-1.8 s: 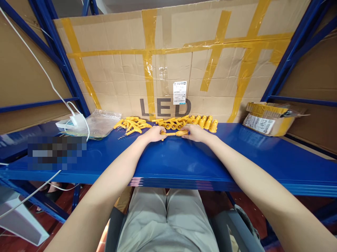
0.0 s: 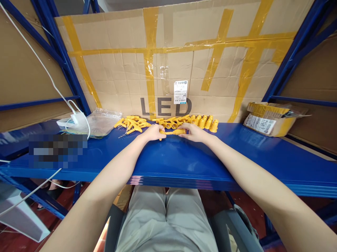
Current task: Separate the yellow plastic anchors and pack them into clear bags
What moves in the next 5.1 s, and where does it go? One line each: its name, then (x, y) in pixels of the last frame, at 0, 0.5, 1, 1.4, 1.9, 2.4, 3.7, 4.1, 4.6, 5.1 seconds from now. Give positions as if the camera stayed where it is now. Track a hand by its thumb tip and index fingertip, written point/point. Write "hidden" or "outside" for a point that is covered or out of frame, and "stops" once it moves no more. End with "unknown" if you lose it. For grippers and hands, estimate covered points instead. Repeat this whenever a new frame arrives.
right hand: (180, 135)/(175, 130) (178, 134)/(181, 138) (179, 137)/(182, 137) (178, 138)/(180, 132) (180, 139)/(182, 139) (178, 138)/(181, 134) (177, 132)/(184, 137) (178, 137)/(179, 134) (178, 137)/(180, 136) (177, 136)/(181, 137)

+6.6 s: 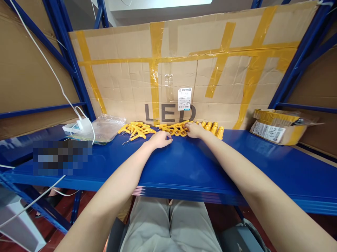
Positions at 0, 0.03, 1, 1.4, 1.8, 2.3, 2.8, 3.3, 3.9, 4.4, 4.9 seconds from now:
yellow T-handle corkscrew: (137, 136) (137, 136) (137, 136) (137, 136) (137, 136) (148, 139) (154, 141) (168, 141) (173, 139) stops
yellow plastic sleeve: hidden hidden (207, 135) (207, 138) (208, 137) (207, 139) (199, 139) (191, 139) (186, 139) stops
left hand: (172, 140)/(171, 141) (172, 140)/(171, 141) (173, 141)/(172, 142) (171, 141)/(170, 141) (149, 138)/(145, 129) (157, 136)/(153, 134) (154, 142)/(156, 139) (164, 142)/(165, 141) (170, 141)/(171, 139) (169, 143)/(169, 142) (169, 144)/(169, 142)
right hand: (187, 131)/(183, 128) (187, 131)/(183, 128) (204, 135)/(204, 131) (202, 138)/(203, 136) (202, 138)/(203, 136) (203, 140)/(205, 138) (196, 143)/(195, 139) (192, 143)/(189, 139) (186, 143)/(184, 139) (186, 144)/(183, 140) (184, 145)/(184, 138)

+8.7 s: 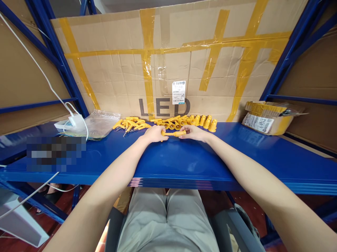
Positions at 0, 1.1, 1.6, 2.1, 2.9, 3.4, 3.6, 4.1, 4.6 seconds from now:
yellow T-handle corkscrew: (167, 134) (167, 134) (167, 134) (167, 134) (175, 117) (176, 114) (174, 115) (171, 116) (171, 116)
yellow plastic sleeve: (180, 133) (179, 133) (179, 134) (179, 134) (188, 119) (185, 115) (183, 116) (179, 118) (181, 118)
left hand: (167, 138)/(164, 135) (168, 137)/(164, 135) (168, 137)/(164, 135) (168, 137)/(164, 135) (166, 130)/(164, 128) (166, 134)/(165, 133) (167, 134)/(166, 135) stops
right hand: (178, 139)/(180, 133) (177, 137)/(180, 135) (177, 135)/(178, 137) (177, 138)/(179, 137) (187, 119)/(188, 121) (182, 115)/(184, 114) (177, 116)/(180, 116) (174, 119)/(177, 121) (185, 114)/(189, 113)

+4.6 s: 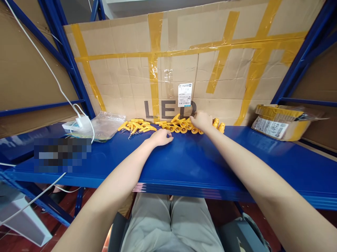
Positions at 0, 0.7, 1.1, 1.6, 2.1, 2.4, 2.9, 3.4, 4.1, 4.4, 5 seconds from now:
yellow T-handle corkscrew: hidden (135, 127) (135, 127) (136, 128) (144, 123) (149, 121) (158, 127) (164, 130) (168, 133) (171, 135) (170, 138)
yellow plastic sleeve: (221, 129) (218, 133) (213, 133) (212, 133) (211, 134) (207, 137) (187, 137) stops
left hand: (173, 138)/(171, 139) (173, 139)/(171, 140) (153, 131)/(151, 126) (147, 131)/(142, 127) unknown
right hand: (191, 117)/(195, 116) (213, 135)/(217, 133) (207, 135)/(211, 132) (206, 134)/(211, 132) (205, 136)/(210, 134) (199, 139)/(206, 138) (187, 140)/(186, 136) (185, 140)/(185, 136) (182, 139)/(184, 138) (184, 140)/(185, 137) (182, 140)/(181, 140)

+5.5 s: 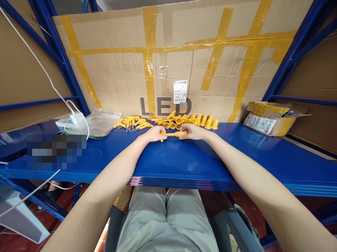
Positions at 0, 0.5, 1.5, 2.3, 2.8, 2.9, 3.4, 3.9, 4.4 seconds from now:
right hand: (180, 138)/(181, 134) (180, 139)/(182, 139) (177, 133)/(180, 140) (176, 132)/(182, 138) (178, 138)/(181, 135) (177, 137)/(180, 138) (178, 139)/(182, 133) (177, 136)/(182, 139) (176, 134)/(182, 137)

